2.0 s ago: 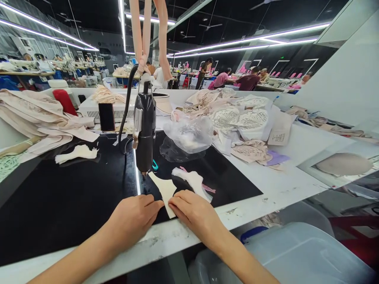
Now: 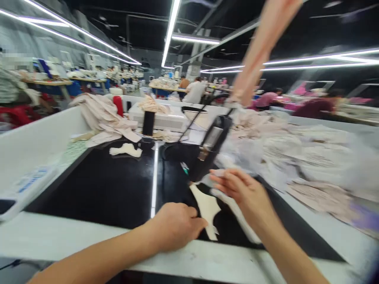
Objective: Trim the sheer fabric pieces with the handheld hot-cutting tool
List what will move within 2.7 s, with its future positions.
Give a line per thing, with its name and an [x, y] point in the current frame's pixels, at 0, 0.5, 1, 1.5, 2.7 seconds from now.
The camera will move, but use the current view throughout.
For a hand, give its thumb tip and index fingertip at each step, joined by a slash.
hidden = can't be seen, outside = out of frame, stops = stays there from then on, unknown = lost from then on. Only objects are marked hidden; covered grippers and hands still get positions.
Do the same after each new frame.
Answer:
sheer fabric piece: [214, 177] [189, 193] [156, 215] [144, 218] [133, 219]

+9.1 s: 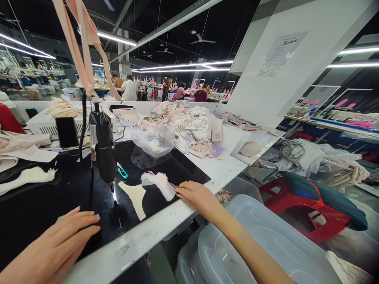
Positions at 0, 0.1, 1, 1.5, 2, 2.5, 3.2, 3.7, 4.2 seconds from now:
sheer fabric piece: hidden hidden hidden hidden hidden [171, 192] [177, 144] [162, 159] [120, 206]
right hand: [178, 193]/[174, 194] [178, 192]/[175, 196] [175, 190]/[170, 196] [175, 190]/[169, 196] [172, 192]/[168, 196] [175, 187]/[171, 191] [183, 133]/[187, 135] [166, 148]/[167, 150] [122, 182]/[126, 192]

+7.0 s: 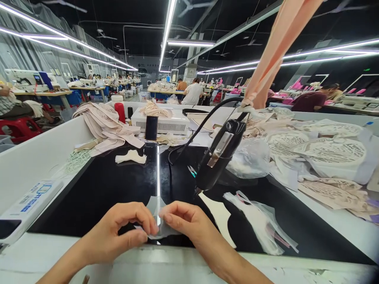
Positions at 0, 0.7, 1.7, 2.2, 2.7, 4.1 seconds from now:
sheer fabric piece: [155, 208] [161, 209] [156, 212] [156, 211] [159, 208] [167, 211]
sheer fabric piece: [158, 227] [160, 208] [156, 210] [156, 210] [159, 207] [167, 211]
left hand: [151, 229]/[151, 235] [161, 202]/[154, 210] [148, 206]/[145, 214] [148, 206]/[145, 214] [157, 209]/[160, 211] [162, 217]/[162, 215]
right hand: [161, 214]/[160, 220] [165, 209]/[167, 210] [166, 205]/[161, 209] [167, 205]/[162, 210] [165, 205]/[162, 212] [231, 181]/[274, 158]

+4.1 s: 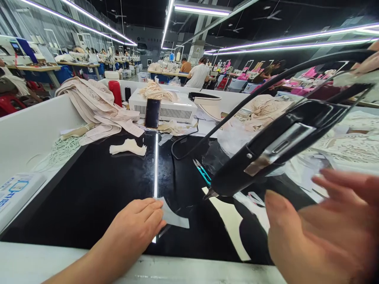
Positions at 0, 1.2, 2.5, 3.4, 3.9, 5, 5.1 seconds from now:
black handheld hot-cutting tool: [275, 148] [204, 150] [190, 149] [249, 176] [246, 173] [254, 181] [255, 176]
left hand: [164, 221]/[163, 214] [165, 220]/[165, 214] [167, 223]/[166, 215] [166, 234]/[169, 217] [181, 243]/[182, 228] [169, 238]/[179, 226] [158, 232]/[168, 217]
right hand: [263, 190]/[374, 172] [173, 163]/[192, 146] [165, 157]/[183, 145] [226, 191]/[234, 171] [219, 186]/[237, 164] [233, 202]/[241, 179] [222, 207]/[237, 178]

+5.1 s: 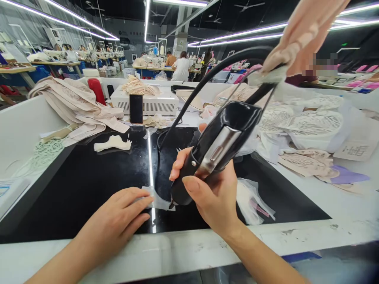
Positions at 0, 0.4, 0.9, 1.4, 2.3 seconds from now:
black handheld hot-cutting tool: [214, 151] [157, 146] [142, 147] [142, 148] [131, 146]
left hand: [145, 214]/[154, 201] [121, 213]/[127, 202] [118, 206]/[125, 202] [115, 219]/[126, 206] [108, 211]/[117, 202]
right hand: [177, 175]/[196, 154] [120, 172]/[141, 154] [110, 170]/[129, 151] [110, 168]/[129, 151] [105, 159]/[119, 147]

